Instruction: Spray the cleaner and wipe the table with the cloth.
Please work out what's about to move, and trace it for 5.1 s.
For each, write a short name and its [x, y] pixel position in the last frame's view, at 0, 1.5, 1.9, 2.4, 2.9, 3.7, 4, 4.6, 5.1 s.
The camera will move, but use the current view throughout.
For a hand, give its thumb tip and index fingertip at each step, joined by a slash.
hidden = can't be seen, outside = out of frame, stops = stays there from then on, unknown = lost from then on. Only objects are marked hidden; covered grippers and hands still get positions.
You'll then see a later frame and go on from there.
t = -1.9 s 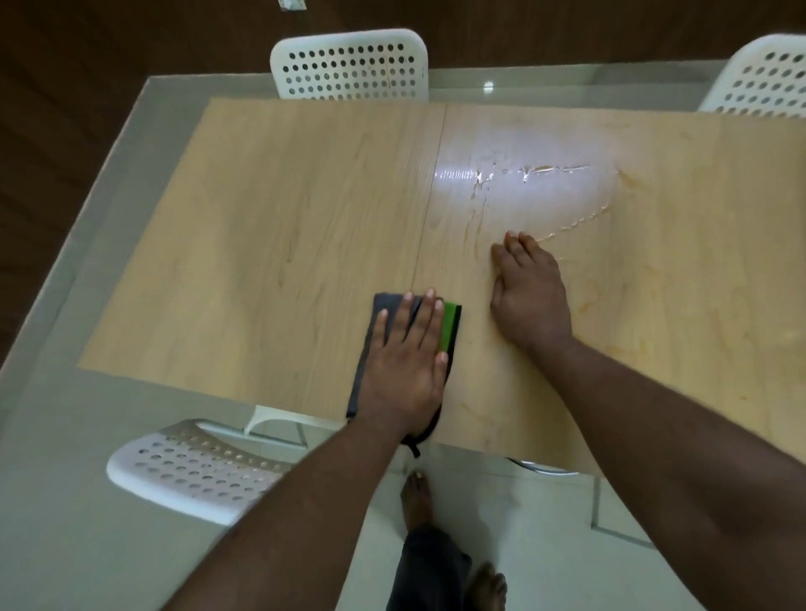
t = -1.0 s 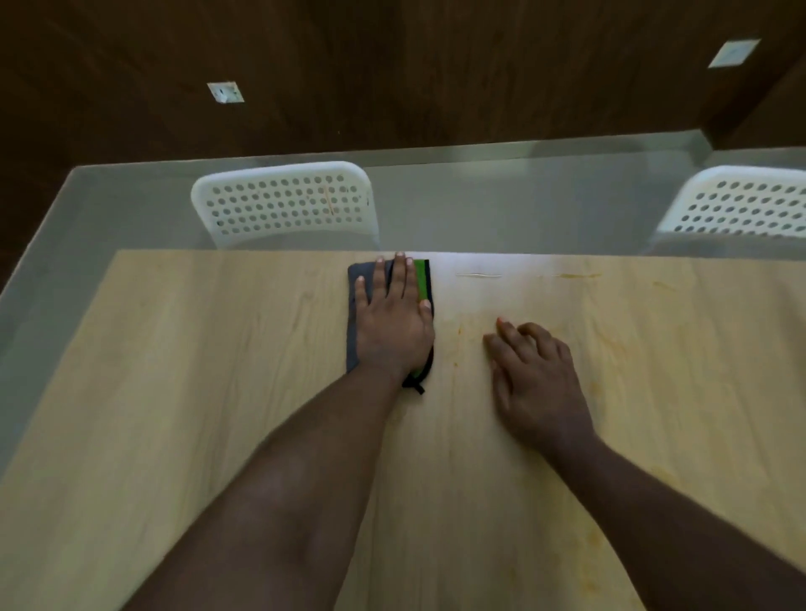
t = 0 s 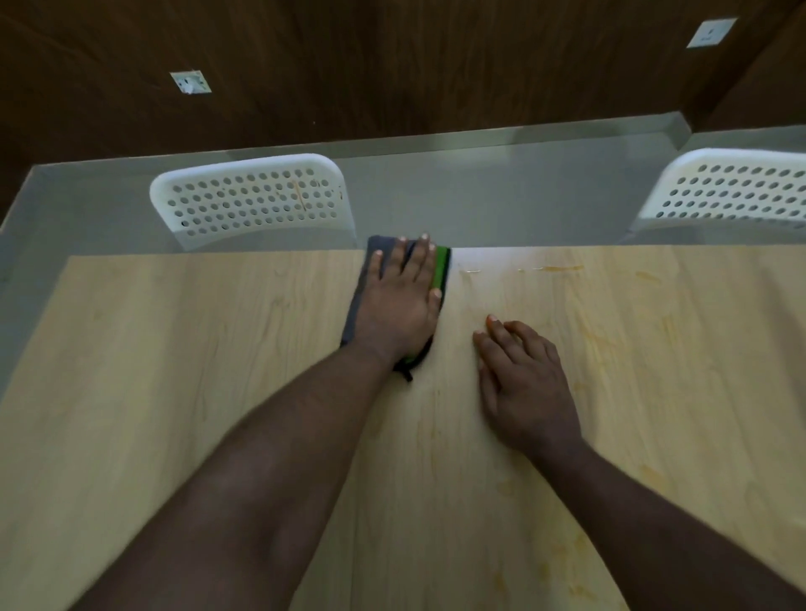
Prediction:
grey and green cloth: [397, 302] [389, 523] outside outside outside [384, 412] [382, 302] [411, 292] [416, 300]
left hand: [437, 287]/[426, 242] [439, 521]/[444, 451] outside/[449, 547] outside/[438, 594] outside/[458, 585] [414, 384]/[384, 340] [409, 281]/[387, 245] [450, 273]/[434, 233] [454, 281]/[441, 238]
right hand: [484, 365]/[482, 333] [531, 571]/[520, 516] [530, 569]/[521, 512] [529, 570]/[522, 515] [533, 569]/[524, 516] [531, 388]/[526, 355] stops

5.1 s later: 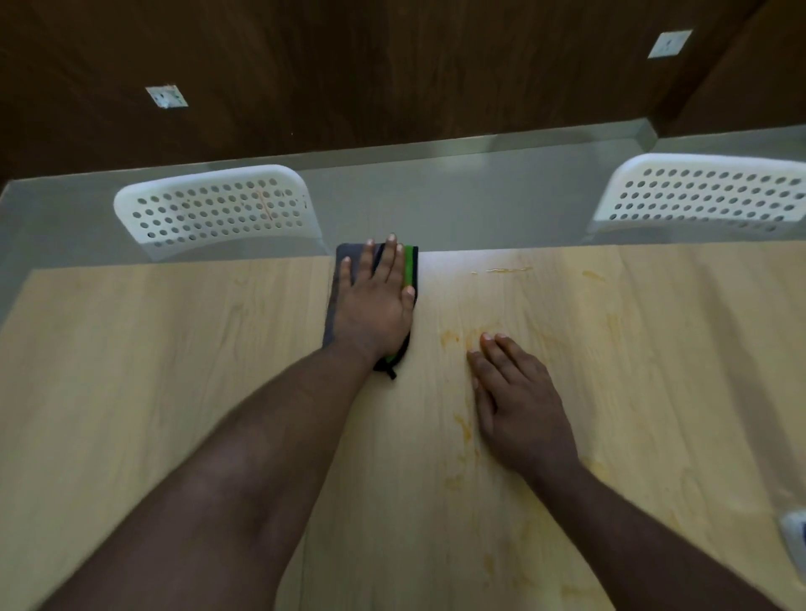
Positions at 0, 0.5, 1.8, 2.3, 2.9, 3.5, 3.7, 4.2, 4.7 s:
grey and green cloth: [371, 305] [369, 338] [397, 494] [368, 551] outside outside outside outside outside
left hand: [407, 285]/[395, 244] [401, 321]/[389, 275] [445, 488]/[444, 425] [415, 543]/[415, 473] outside/[426, 549] outside outside/[433, 544] outside/[443, 529] [444, 607]/[440, 525]
right hand: [480, 386]/[476, 350] [481, 385]/[476, 350] [508, 544]/[501, 502] [533, 565]/[521, 521] [533, 568]/[525, 528] outside outside outside outside

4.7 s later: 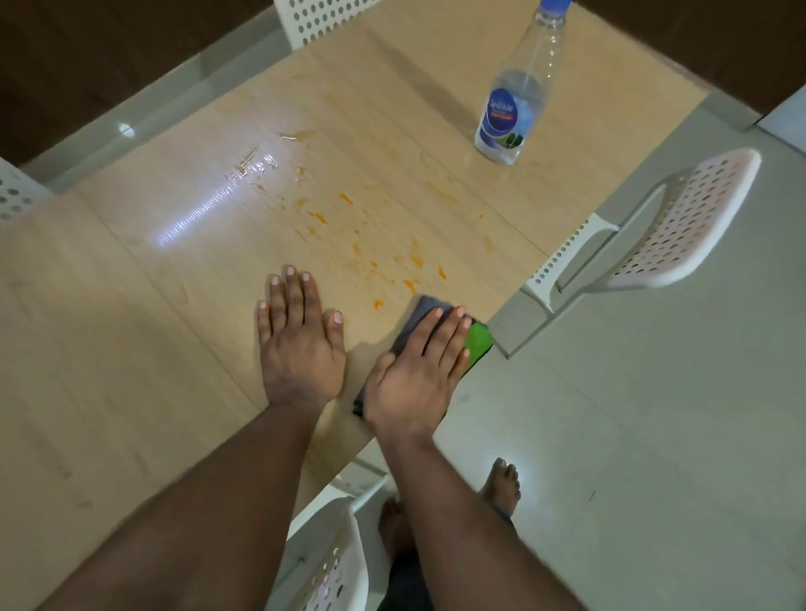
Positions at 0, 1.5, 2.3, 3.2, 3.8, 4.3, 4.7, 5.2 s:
grey and green cloth: [424, 363] [493, 290] [497, 239] [457, 185] [416, 161] [383, 130] [373, 107] [346, 89]
left hand: [330, 314]/[297, 278] [394, 261]/[356, 230] [392, 260]/[353, 228] [382, 251]/[339, 227] [351, 194]/[308, 171] [281, 135]/[245, 121] [278, 133]/[241, 120] [277, 132]/[235, 119]
right hand: [397, 353]/[447, 314] [472, 271]/[517, 250] [468, 236]/[451, 207] [426, 181]/[410, 151] [386, 156]/[372, 126] [354, 124]/[339, 98] [343, 106]/[329, 79] [317, 84]/[304, 58]

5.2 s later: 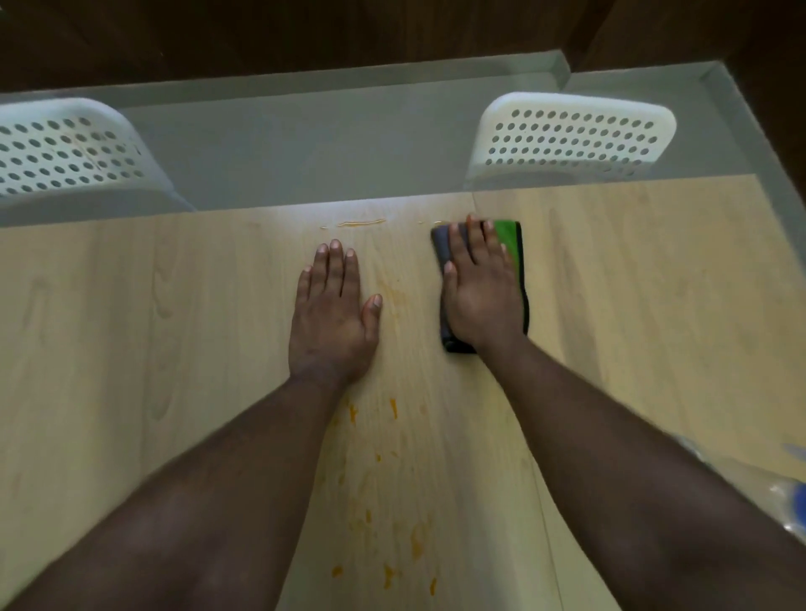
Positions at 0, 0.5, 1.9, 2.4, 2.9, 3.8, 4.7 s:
grey and green cloth: [481, 285] [482, 264] [469, 326] [478, 376] [489, 473] [486, 525] [455, 505]
left hand: [373, 294]/[344, 250] [372, 294]/[341, 249] [370, 292]/[341, 249] [369, 296]/[343, 254] [361, 399]/[338, 345] [337, 483]/[311, 421] [324, 350]/[296, 301]
right hand: [452, 264]/[460, 224] [452, 243]/[460, 205] [437, 314]/[431, 270] [446, 362]/[441, 315] [451, 459]/[444, 405] [447, 510]/[453, 451] [419, 489]/[413, 434]

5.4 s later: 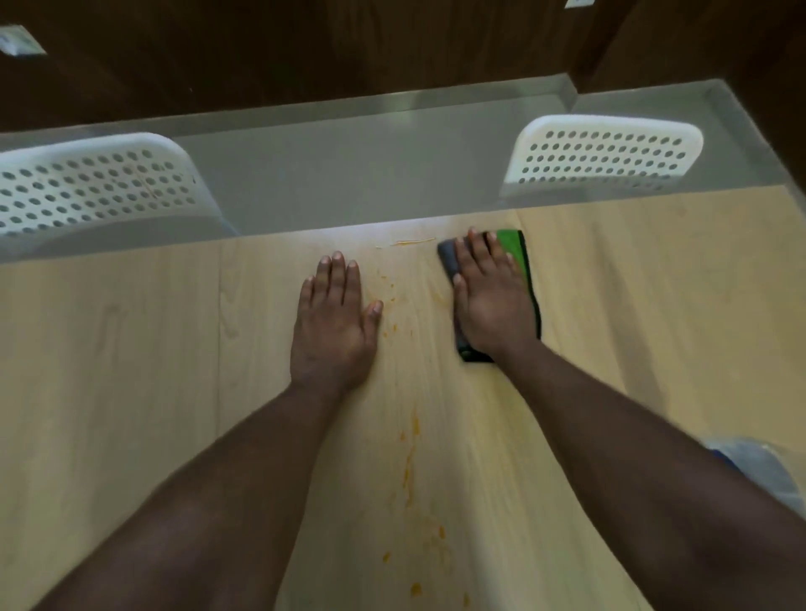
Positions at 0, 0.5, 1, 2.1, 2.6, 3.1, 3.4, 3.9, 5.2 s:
grey and green cloth: [491, 295] [489, 269] [489, 285] [504, 463] [495, 584] [458, 585] outside outside [433, 376]
left hand: [373, 302]/[346, 263] [371, 298]/[345, 260] [372, 297]/[347, 260] [371, 336]/[348, 296] [362, 500]/[337, 435] [350, 535]/[331, 468] [350, 539]/[329, 467] [344, 531]/[325, 462] [329, 342]/[305, 296]
right hand: [461, 276]/[465, 241] [460, 251]/[463, 218] [460, 271]/[455, 236] [470, 453]/[452, 405] [453, 574]/[437, 512] [416, 577]/[410, 512] outside/[477, 583] outside/[403, 575] [400, 366]/[390, 326]

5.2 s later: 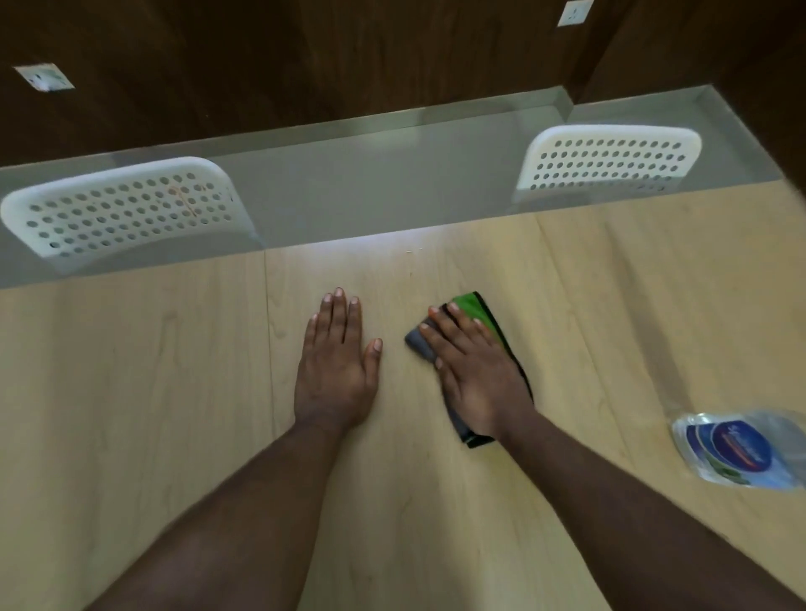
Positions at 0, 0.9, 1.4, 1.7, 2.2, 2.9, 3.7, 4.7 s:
grey and green cloth: [471, 367] [449, 267] [481, 358] [433, 342] [487, 426] [460, 510] outside outside
left hand: [373, 339]/[348, 298] [373, 339]/[348, 300] [376, 338]/[346, 300] [375, 339]/[348, 302] [376, 389]/[351, 343] [361, 514]/[327, 457] [468, 586]/[424, 533] outside
right hand: [440, 358]/[428, 323] [419, 252]/[419, 225] [450, 352]/[436, 316] [397, 334]/[393, 296] [452, 415]/[449, 372] [421, 506]/[414, 451] [492, 561]/[470, 515] [448, 600]/[439, 526]

